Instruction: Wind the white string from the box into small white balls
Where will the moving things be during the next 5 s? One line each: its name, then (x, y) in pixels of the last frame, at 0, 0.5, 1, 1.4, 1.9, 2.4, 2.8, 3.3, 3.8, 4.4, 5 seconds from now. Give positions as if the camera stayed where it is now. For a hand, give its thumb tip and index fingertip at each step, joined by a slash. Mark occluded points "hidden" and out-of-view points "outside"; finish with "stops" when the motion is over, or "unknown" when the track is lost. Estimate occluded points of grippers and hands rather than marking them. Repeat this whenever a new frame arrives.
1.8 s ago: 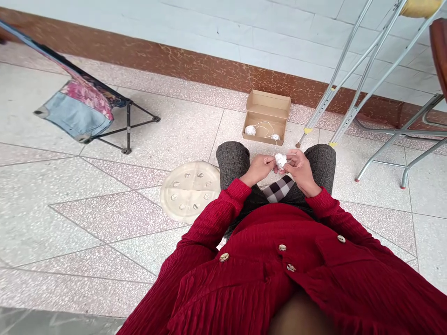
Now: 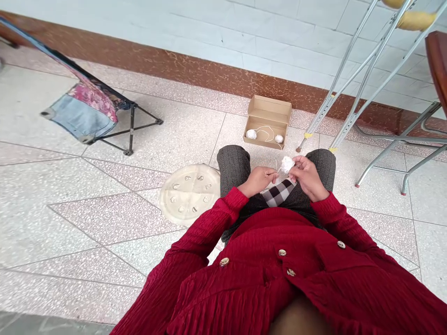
white string ball: (287, 164) (276, 180) (282, 165) (289, 162) (275, 173) (283, 161) (275, 175) (278, 167) (277, 179) (276, 178) (286, 159)
left hand: (279, 176)/(275, 185) (275, 169)/(274, 177) (277, 177)/(273, 185) (278, 169)/(274, 179) (274, 161)/(272, 168) (274, 176)/(270, 186) (274, 169)/(273, 174) (274, 173)/(273, 182) (273, 169)/(272, 176) (275, 174)/(274, 180) (278, 178)/(273, 187)
right hand: (288, 167)/(292, 161) (276, 187)/(277, 179) (283, 169)/(284, 164) (287, 166)/(290, 161) (276, 178)/(278, 171) (281, 165)/(282, 156) (274, 178)/(277, 170) (279, 172)/(280, 163) (278, 185)/(276, 176) (278, 181)/(279, 174) (285, 165)/(289, 158)

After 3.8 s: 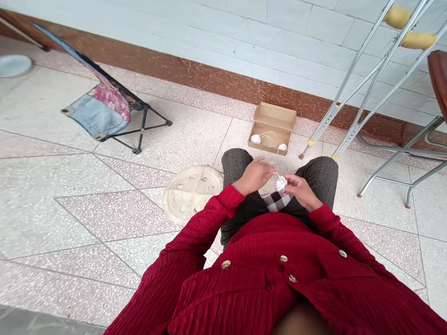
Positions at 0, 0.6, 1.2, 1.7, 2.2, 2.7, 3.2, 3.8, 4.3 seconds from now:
white string ball: (281, 183) (280, 183) (289, 165) (290, 170) (284, 180) (281, 180) (281, 182) (288, 165) (284, 185)
left hand: (277, 174)/(275, 180) (279, 179)/(277, 185) (281, 183)/(276, 191) (283, 177)/(279, 187) (278, 177)/(275, 183) (278, 178)/(278, 186) (279, 176)/(277, 182) (283, 187)/(279, 195) (285, 177)/(281, 186)
right hand: (281, 190)/(279, 181) (282, 186)/(283, 179) (289, 171)/(293, 164) (290, 174)/(292, 167) (284, 185)/(286, 178) (282, 185)/(281, 172) (282, 187)/(281, 178) (288, 171)/(292, 163) (287, 190)/(283, 183)

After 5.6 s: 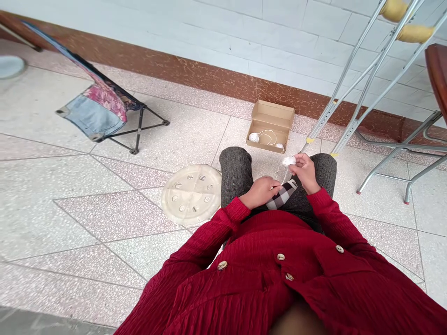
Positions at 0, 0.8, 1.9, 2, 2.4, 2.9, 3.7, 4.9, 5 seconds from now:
white string ball: (289, 161) (288, 158) (283, 170) (278, 175) (294, 155) (282, 176) (300, 149) (288, 160) (293, 156)
left hand: (282, 186)/(277, 194) (280, 180)/(275, 188) (276, 173)/(275, 178) (274, 168)/(273, 173) (282, 180)/(276, 189) (279, 177)/(278, 182) (257, 149)/(258, 150) (284, 176)/(281, 185) (284, 182)/(278, 192)
right hand: (289, 169)/(294, 161) (288, 164)/(294, 157) (281, 174)/(285, 166) (279, 181)/(281, 171) (291, 162)/(295, 156) (284, 181)/(285, 174) (300, 153)/(302, 151) (287, 167)/(291, 160) (291, 162)/(296, 155)

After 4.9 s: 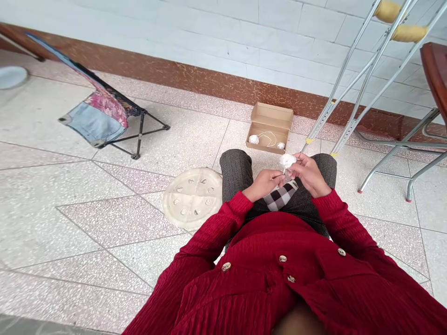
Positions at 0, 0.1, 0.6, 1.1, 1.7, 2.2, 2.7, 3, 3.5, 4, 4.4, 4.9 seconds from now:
white string ball: (288, 161) (292, 157) (283, 180) (282, 174) (295, 153) (282, 182) (302, 153) (288, 169) (293, 172) (278, 186) (301, 150) (290, 173)
left hand: (284, 177)/(281, 186) (284, 183)/(279, 193) (281, 173)/(278, 183) (276, 181)/(273, 188) (283, 185)/(278, 194) (278, 173)/(273, 183) (279, 188)/(273, 198) (283, 186)/(278, 194) (280, 181)/(274, 192) (277, 176)/(273, 184) (290, 179)/(283, 191) (285, 166)/(280, 176)
right hand: (287, 168)/(290, 160) (290, 163)/(295, 156) (283, 184)/(284, 176) (282, 181)/(284, 173) (294, 160)/(297, 151) (281, 188)/(282, 178) (300, 158)/(301, 153) (288, 175)/(290, 167) (292, 176)/(290, 167) (280, 192)/(279, 184) (300, 154)/(303, 149) (291, 178)/(290, 172)

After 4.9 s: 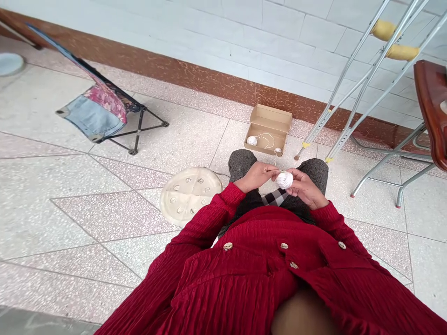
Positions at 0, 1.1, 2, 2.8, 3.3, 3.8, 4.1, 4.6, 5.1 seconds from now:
white string ball: (284, 180) (278, 168) (281, 157) (276, 170) (281, 163) (288, 165) (282, 164) (289, 168) (288, 158)
left hand: (280, 172)/(275, 181) (277, 159)/(273, 167) (275, 178)/(271, 184) (268, 167)/(273, 171) (276, 176)/(273, 182) (275, 173)/(270, 182) (277, 180)/(273, 187) (277, 169)/(273, 179) (279, 180)/(271, 189)
right hand: (285, 185)/(284, 178) (276, 171)/(277, 165) (279, 162)/(280, 156) (277, 173)/(276, 168) (278, 166)/(284, 162) (290, 169)/(289, 162) (281, 169)/(286, 163) (291, 171)/(288, 164) (285, 163)/(290, 158)

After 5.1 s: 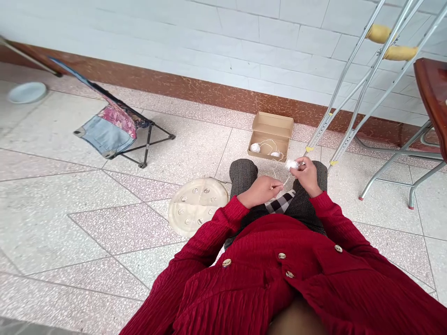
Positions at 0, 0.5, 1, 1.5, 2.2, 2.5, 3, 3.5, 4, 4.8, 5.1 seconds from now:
white string ball: (292, 165) (290, 176) (281, 181) (295, 176) (285, 191) (301, 163) (285, 193) (291, 190) (325, 175) (307, 158) (300, 152)
left hand: (284, 187)/(276, 197) (281, 180)/(277, 191) (278, 183)/(277, 188) (283, 179)/(281, 187) (280, 178)/(279, 184) (286, 187)/(284, 196) (280, 187)/(278, 192) (282, 180)/(283, 184) (272, 161)/(271, 164) (265, 147)/(269, 144) (294, 152)/(298, 149)
right hand: (289, 170)/(294, 164) (292, 181)/(290, 170) (282, 185)/(282, 177) (299, 181)/(294, 169) (288, 195)/(284, 184) (300, 168)/(303, 162) (288, 197)/(285, 189) (294, 195)/(284, 176) (330, 182)/(320, 161) unknown

